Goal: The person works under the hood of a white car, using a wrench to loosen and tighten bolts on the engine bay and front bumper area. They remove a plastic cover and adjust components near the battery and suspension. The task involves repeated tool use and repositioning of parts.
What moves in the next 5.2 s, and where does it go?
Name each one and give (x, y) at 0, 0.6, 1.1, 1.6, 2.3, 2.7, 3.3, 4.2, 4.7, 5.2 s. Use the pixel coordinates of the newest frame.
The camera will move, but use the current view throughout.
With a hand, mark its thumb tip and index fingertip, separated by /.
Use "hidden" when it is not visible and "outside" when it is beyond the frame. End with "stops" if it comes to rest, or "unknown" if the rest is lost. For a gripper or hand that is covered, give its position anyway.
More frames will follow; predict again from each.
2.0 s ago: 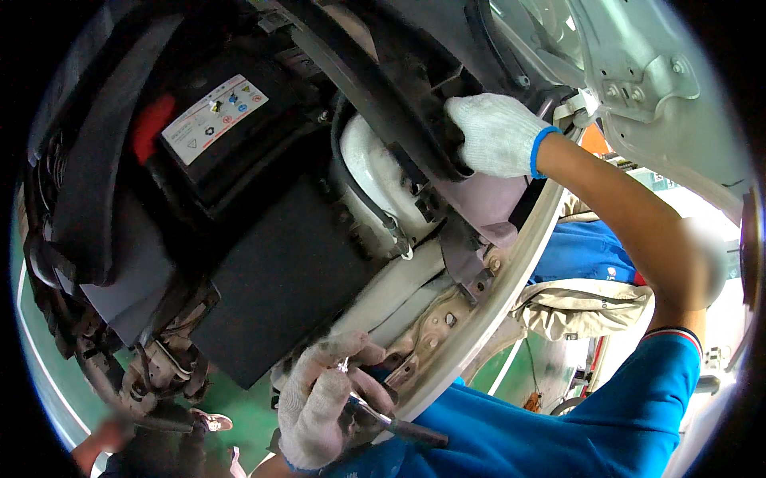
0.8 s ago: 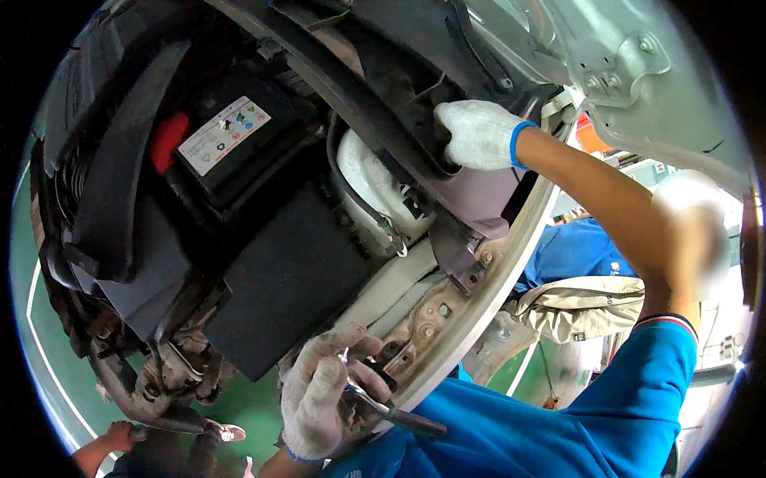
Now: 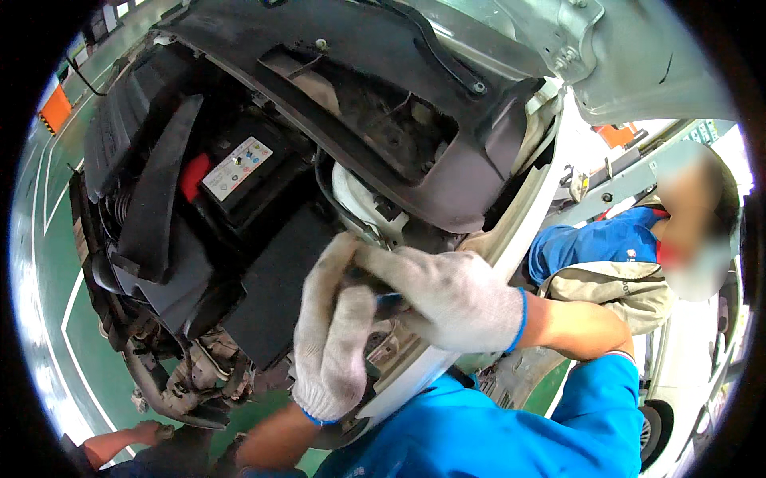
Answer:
ratchet wrench with dark green grip: (388, 304) (470, 183) (482, 153) (534, 263) (616, 308) (536, 349) (464, 367) (465, 325) (424, 301) (412, 300)
left hand: (352, 293)/(346, 244) (431, 187)/(430, 154) (427, 139)/(430, 123) (505, 211)/(528, 189) (504, 283)/(485, 243) (484, 364)/(485, 343) (463, 373)/(454, 355) (462, 329)/(443, 318) (420, 342)/(408, 336) (412, 283)/(409, 269)
right hand: (399, 306)/(368, 257) (473, 189)/(457, 177) (444, 132)/(453, 151) (546, 240)/(522, 224) (601, 279)/(593, 265) (584, 295)/(579, 279) (451, 379)/(442, 366) (456, 329)/(442, 318) (419, 308)/(415, 307) (410, 301)/(410, 297)

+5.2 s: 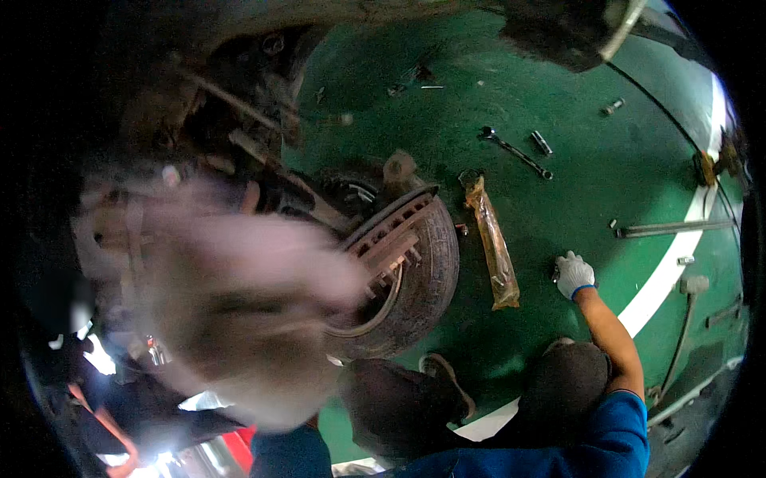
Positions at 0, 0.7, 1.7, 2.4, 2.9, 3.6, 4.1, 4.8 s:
thin metal sway bar link: (230, 100) (230, 100) (230, 100) (211, 87) (230, 76) (231, 69) (237, 67) (229, 68)
left hand: (343, 308)/(313, 214) (148, 430)/(118, 408) (181, 322)/(161, 310) (256, 122)/(215, 117) (244, 74)/(231, 87) (240, 74)/(233, 86) (239, 73)/(242, 83) (226, 81)/(230, 85)
right hand: (556, 273)/(558, 265) (520, 228)/(519, 212) (412, 134)/(406, 117) (144, 60)/(163, 24) (133, 91)/(135, 62) (138, 94)/(139, 63) (130, 88)/(133, 56) (136, 94)/(141, 61)

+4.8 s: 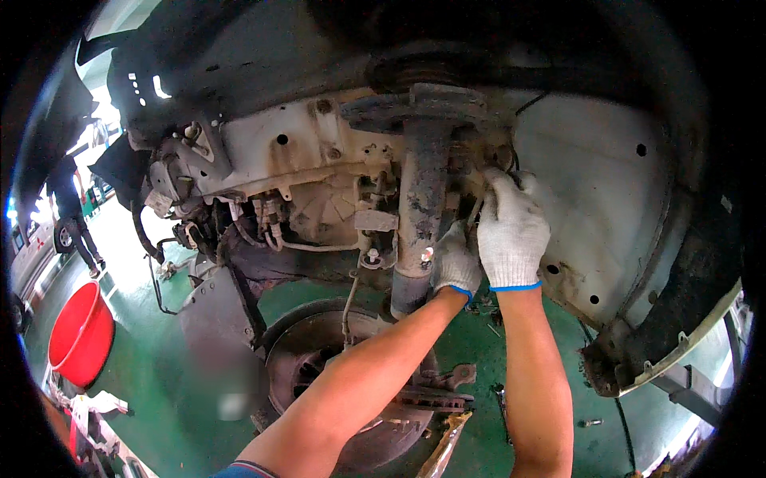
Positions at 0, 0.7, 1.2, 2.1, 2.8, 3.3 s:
thin metal sway bar link: (473, 216) (473, 219) (474, 218) (463, 211) (448, 210) (449, 214)
left hand: (476, 231)/(468, 230) (477, 228)/(468, 230) (477, 229)/(472, 233) (463, 223)/(456, 230) (453, 223)/(449, 222) (448, 223)/(445, 222)
right hand: (483, 186)/(500, 174) (488, 183)/(504, 179) (492, 187)/(502, 180) (507, 412)/(514, 407) (469, 178)/(475, 157) (455, 182)/(462, 160)

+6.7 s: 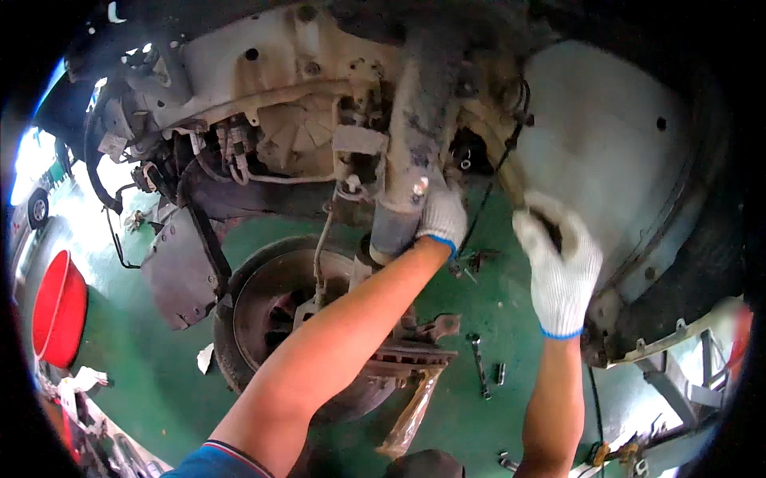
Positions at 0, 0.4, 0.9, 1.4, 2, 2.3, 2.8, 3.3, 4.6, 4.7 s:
ratchet wrench with dark green grip: (510, 464) (510, 464) (510, 464) (510, 464) (510, 464) (510, 464) (510, 464) (510, 464) (446, 462) (452, 458)
suspension strut: (419, 125) (451, 135) (456, 133) (450, 134) (443, 130) (443, 131) (438, 132) (441, 136) (392, 212) (392, 212)
left hand: (455, 170)/(448, 164) (459, 208)/(452, 176) (473, 197)/(455, 171) (473, 187)/(455, 167) (467, 184)/(448, 165) (469, 186)/(452, 171) (463, 205)/(451, 179) (462, 209)/(456, 183) (436, 447)/(429, 438) (437, 454)/(434, 443)
right hand: (525, 212)/(531, 195) (489, 105)/(488, 83) (485, 109)/(488, 84) (478, 109)/(488, 82) (473, 113)/(493, 89) (488, 114)/(498, 88) (503, 143)/(497, 116) (499, 148)/(495, 134) (440, 467)/(448, 462) (441, 464)/(449, 459)

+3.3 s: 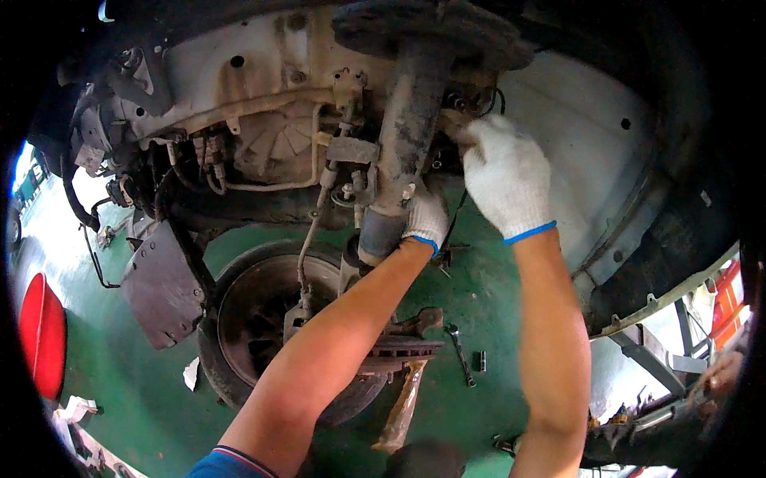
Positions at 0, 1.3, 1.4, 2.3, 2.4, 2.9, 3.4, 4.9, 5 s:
ratchet wrench with dark green grip: (507, 447) (444, 444) (449, 440) (486, 433) (487, 432) (487, 436) outside hidden hidden
driver with black and red handle: hidden (432, 421) (431, 429) (449, 418) (450, 418) (449, 423) outside hidden hidden
suspension strut: (408, 129) (372, 211) (372, 211) (372, 211) (372, 211) (372, 211) (372, 211) hidden hidden
left hand: (431, 199)/(424, 174) (432, 432)/(423, 423) (435, 438)/(429, 428) (442, 424)/(451, 411) (439, 422)/(452, 408) (431, 428)/(450, 413) outside unknown
right hand: (473, 143)/(468, 129) (439, 450)/(445, 444) (440, 447)/(446, 441) (483, 422)/(469, 428) (485, 421)/(469, 428) (481, 424)/(468, 430) outside unknown

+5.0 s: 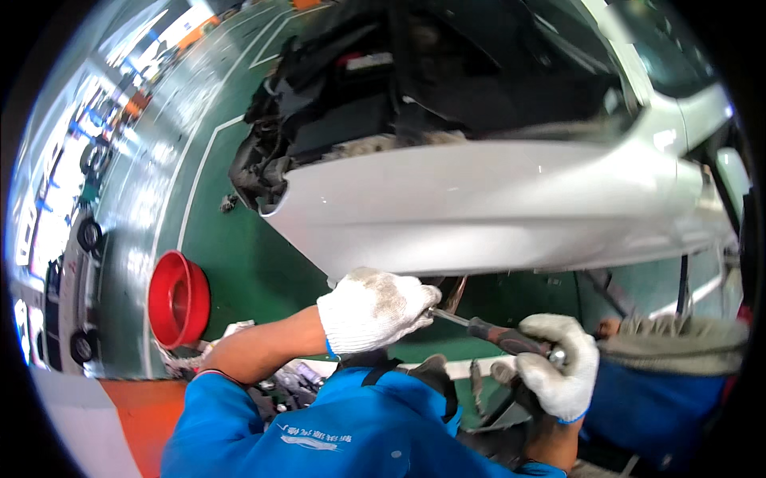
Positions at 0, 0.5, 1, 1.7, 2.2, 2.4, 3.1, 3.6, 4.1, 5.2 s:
ratchet wrench with dark green grip: (555, 360) (539, 48) (537, 18) (514, 13) (519, 22) (524, 22) (540, 40) (536, 43) (527, 53) (550, 34)
driver with black and red handle: (485, 330) (463, 42) (518, 54) (511, 58) (515, 50) (522, 44) (530, 48) (529, 49) hidden hidden
left hand: (422, 320)/(432, 295) (431, 70)/(442, 63) (496, 90)/(507, 86) (494, 97)/(503, 97) (517, 57)/(519, 59) (520, 70)/(527, 74) (535, 52)/(532, 48) (533, 56)/(534, 50) (530, 45)/(536, 44) (533, 36)/(523, 36)
right hand: (516, 359)/(530, 322) (484, 8)/(501, 7) (520, 25)/(530, 24) (506, 33)/(514, 29) (495, 29)/(517, 40) (513, 28)/(519, 26) (509, 34)/(534, 32) (510, 47)/(536, 37) (501, 48)/(524, 39) (562, 42)/(566, 27)

